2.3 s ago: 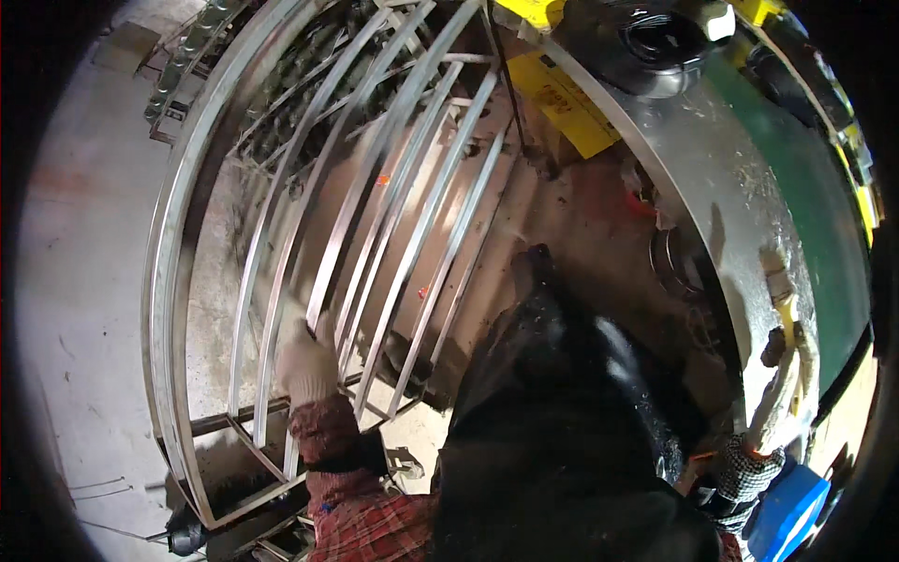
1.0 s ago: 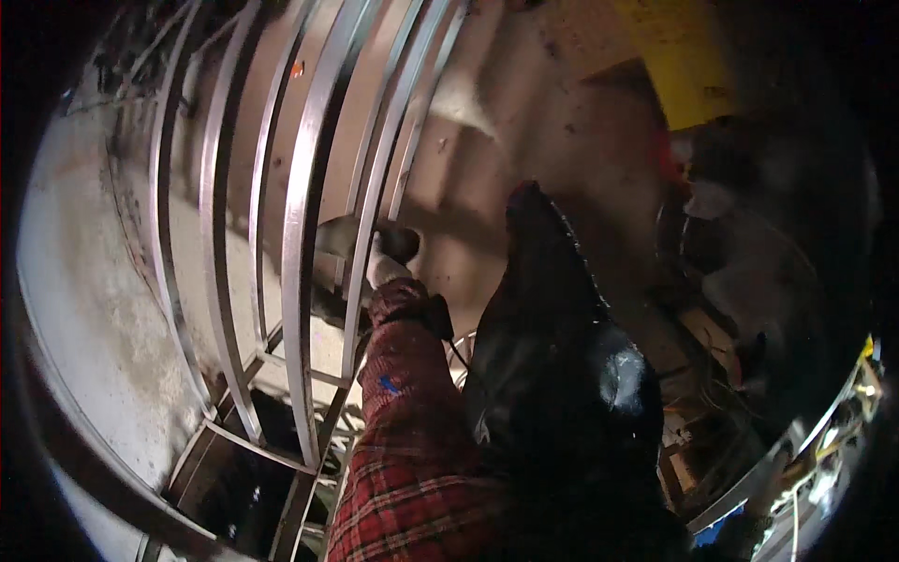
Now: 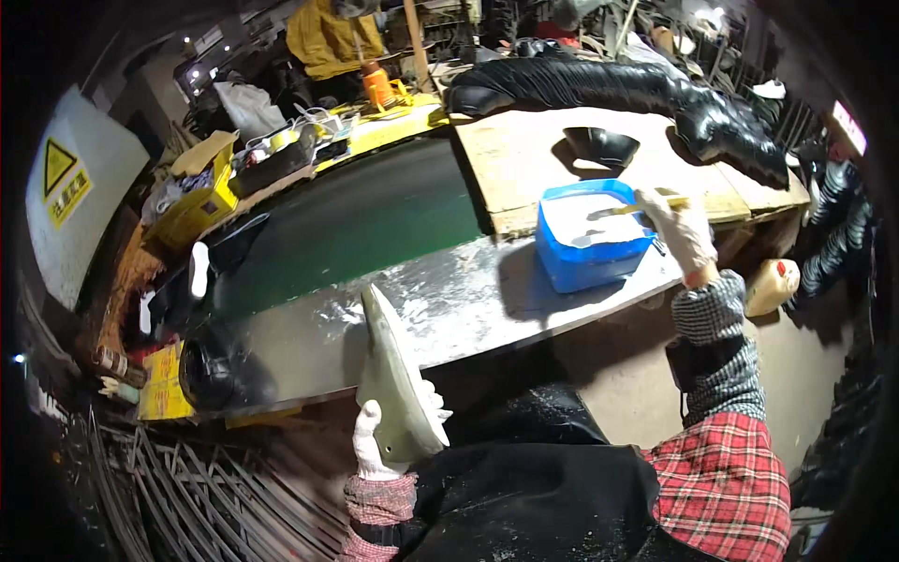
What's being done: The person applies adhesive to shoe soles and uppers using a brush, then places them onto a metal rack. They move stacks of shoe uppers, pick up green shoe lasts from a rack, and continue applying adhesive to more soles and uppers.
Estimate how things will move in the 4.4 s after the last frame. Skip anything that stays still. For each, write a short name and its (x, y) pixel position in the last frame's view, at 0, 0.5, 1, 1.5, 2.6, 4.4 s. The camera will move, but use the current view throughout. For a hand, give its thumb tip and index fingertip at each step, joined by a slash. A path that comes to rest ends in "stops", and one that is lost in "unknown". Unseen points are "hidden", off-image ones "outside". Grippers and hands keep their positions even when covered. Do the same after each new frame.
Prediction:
wooden-handled glue brush: (639, 208) (561, 263) (431, 386) (403, 365) (375, 338) (424, 302)
green shoe last with white insole: (395, 379) (390, 384) (381, 384) (373, 397) (336, 372) (241, 242)
black shoe upper: (214, 371) (214, 371) (214, 371) (214, 371) (214, 371) (387, 370)
left hand: (365, 406)/(414, 377) (358, 428)/(426, 417) (369, 428)/(424, 413) (376, 419)/(425, 411) (348, 410)/(379, 395) (400, 394)/(395, 393)
right hand: (640, 193)/(638, 200) (594, 264)/(578, 256) (445, 347)/(436, 342) (417, 376)/(417, 374) (409, 343)/(385, 339) (451, 314)/(441, 296)

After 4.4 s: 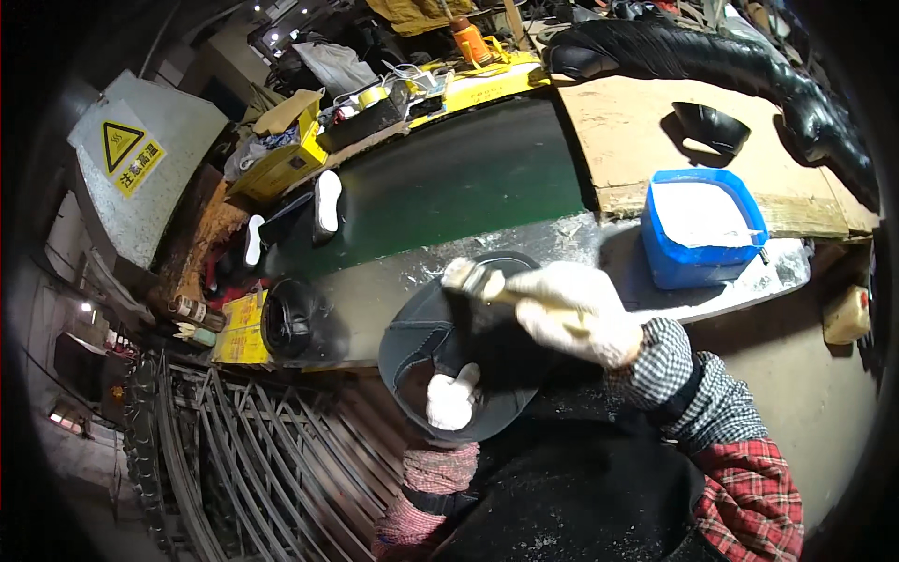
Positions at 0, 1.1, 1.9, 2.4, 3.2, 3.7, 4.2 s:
wooden-handled glue brush: (513, 292) (550, 389) (547, 269) (552, 286) (461, 265) (458, 261) (418, 300)
green shoe last with white insole: hidden hidden hidden hidden (486, 545) (441, 543) (346, 430)
black shoe upper: (466, 346) (440, 310) (443, 352) (298, 233) stops
left hand: (476, 372)/(471, 369) (422, 326)/(427, 340) (444, 365)/(441, 339) (351, 273)/(363, 270) (476, 546)/(488, 550) (444, 528)/(451, 522) (361, 483)/(380, 434)
right hand: (540, 310)/(533, 288) (582, 375)/(578, 352) (556, 294)/(550, 268) (575, 299)/(569, 280) (471, 271)/(441, 253) (473, 280)/(449, 249) (446, 333)/(428, 315)

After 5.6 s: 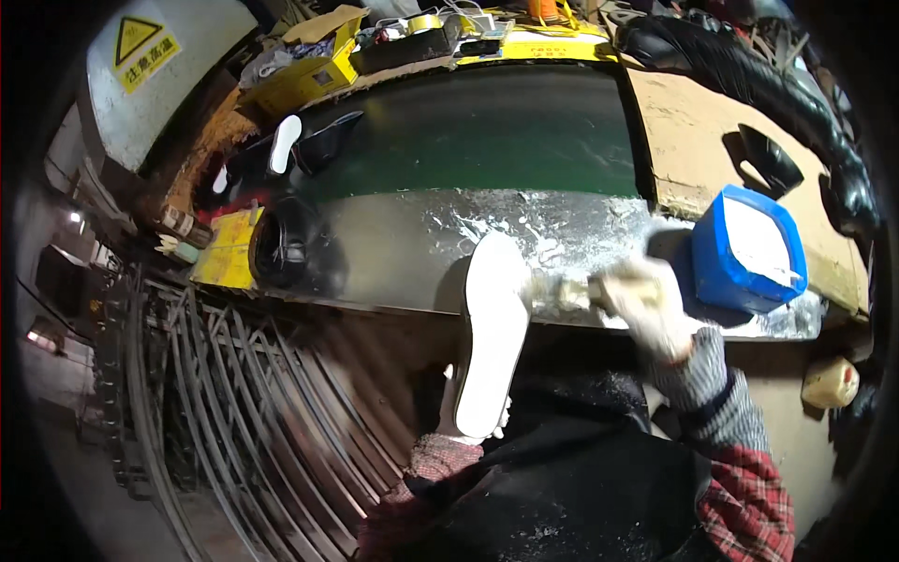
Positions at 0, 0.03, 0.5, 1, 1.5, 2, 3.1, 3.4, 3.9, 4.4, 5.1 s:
wooden-handled glue brush: (593, 292) (590, 319) (548, 389) (582, 381) (553, 272) (490, 395) (167, 245) hidden hidden hidden hidden
green shoe last with white insole: (490, 334) (494, 336) (503, 329) (498, 335) (485, 345) (436, 250) hidden hidden hidden hidden hidden
empty metal rack: (246, 429) (246, 429) (246, 429) (246, 429) (246, 429) (246, 429) (236, 475) (264, 515) (310, 550) outside outside
left hand: (443, 362)/(504, 368) (444, 362)/(505, 366) (457, 354)/(508, 349) (453, 346)/(505, 350) (441, 367)/(492, 371) (429, 287)/(428, 265) (198, 500)/(205, 510) (219, 553)/outside (233, 560)/outside outside outside
right hand: (590, 278)/(585, 272) (599, 311)/(593, 302) (556, 384)/(555, 365) (608, 408)/(598, 375) (582, 293)/(561, 272) (533, 424)/(507, 417) (161, 249)/(160, 235) (194, 253)/(190, 243) (157, 353)/(155, 343) (183, 501)/(175, 495) outside

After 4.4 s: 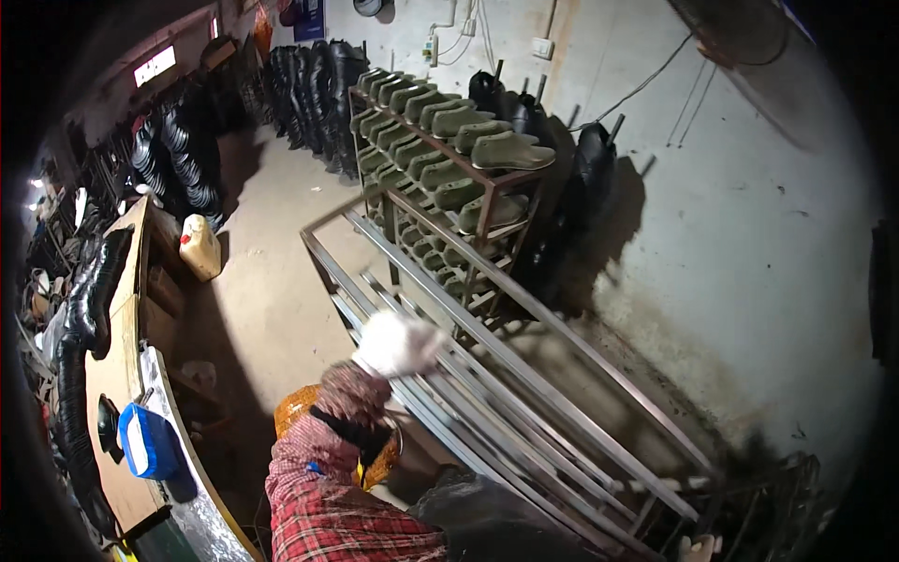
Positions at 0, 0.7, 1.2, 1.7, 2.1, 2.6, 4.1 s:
wooden-handled glue brush: hidden (459, 243) (337, 185) (300, 135) (293, 112) hidden (401, 222)
empty metal rack: (499, 386) (349, 220) (298, 179) (273, 141) (267, 118) (268, 113) hidden
metal rack of green shoe lasts: (442, 183) (442, 183) (442, 183) (442, 183) (442, 183) (459, 210) (447, 247)
left hand: (443, 337)/(422, 340) (448, 315)/(414, 298) (331, 223)/(309, 227) (295, 159)/(279, 163) (272, 141)/(259, 143) (279, 99)/(279, 106) (359, 122)/(364, 123)
right hand: (685, 537)/(695, 541) (446, 295)/(452, 279) (328, 216)/(337, 204) (292, 151)/(300, 149) (288, 126)/(288, 120) (337, 142)/(344, 148) (408, 212)/(417, 216)

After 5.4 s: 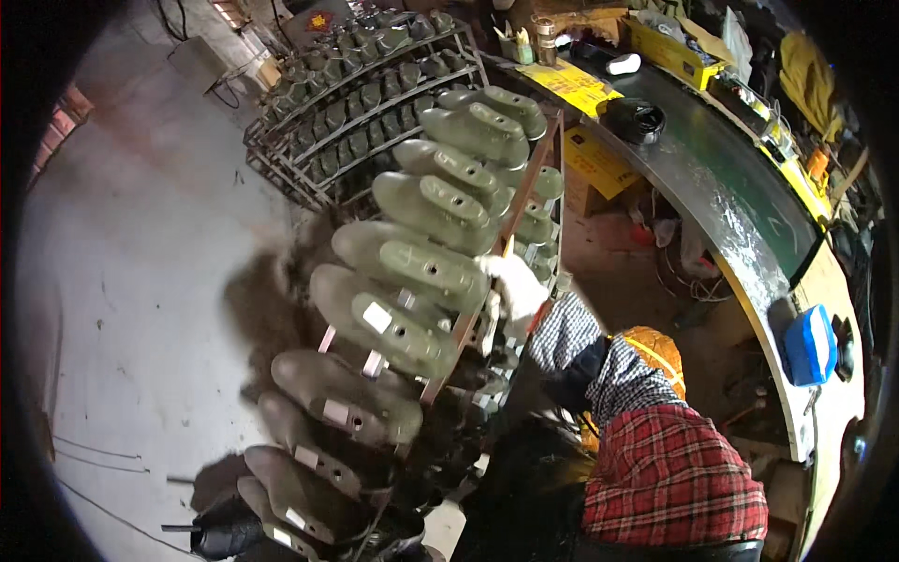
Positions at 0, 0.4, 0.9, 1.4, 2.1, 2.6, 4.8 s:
wooden-handled glue brush: (497, 292) (625, 397) (710, 472) hidden hidden hidden (845, 435)
metal rack of green shoe lasts: (414, 302) (425, 252) (453, 240) (480, 226) stops
left hand: (323, 526)/(324, 520) (320, 453)/(319, 450) (330, 383)/(324, 374) (442, 420)/(451, 416) (808, 463)/(806, 446) unknown
right hand: (483, 264)/(479, 268) (516, 166)/(507, 176) (687, 465)/(687, 457) outside outside unknown

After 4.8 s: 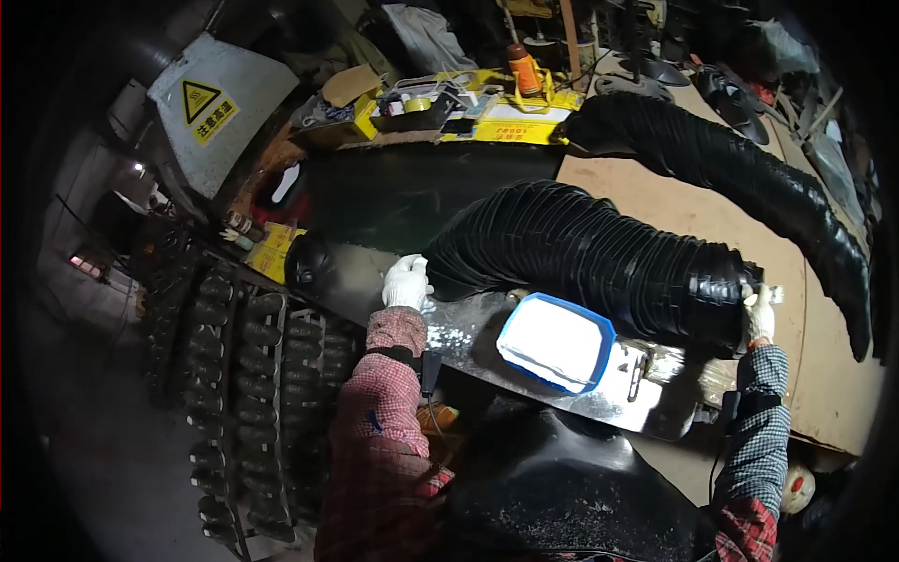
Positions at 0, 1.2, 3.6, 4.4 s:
wooden-handled glue brush: (760, 295) (486, 246) (390, 373) (429, 351)
long stack of black shoe uppers: (590, 260) (451, 272) stops
black shoe upper: (309, 261) (297, 276) (380, 305) (348, 271)
left hand: (422, 259)/(421, 257) (285, 296)/(277, 279) (362, 311)/(360, 320) (355, 288)/(351, 274)
right hand: (744, 301)/(748, 296) (471, 260)/(493, 255) (398, 377)/(397, 365) (436, 363)/(439, 353)

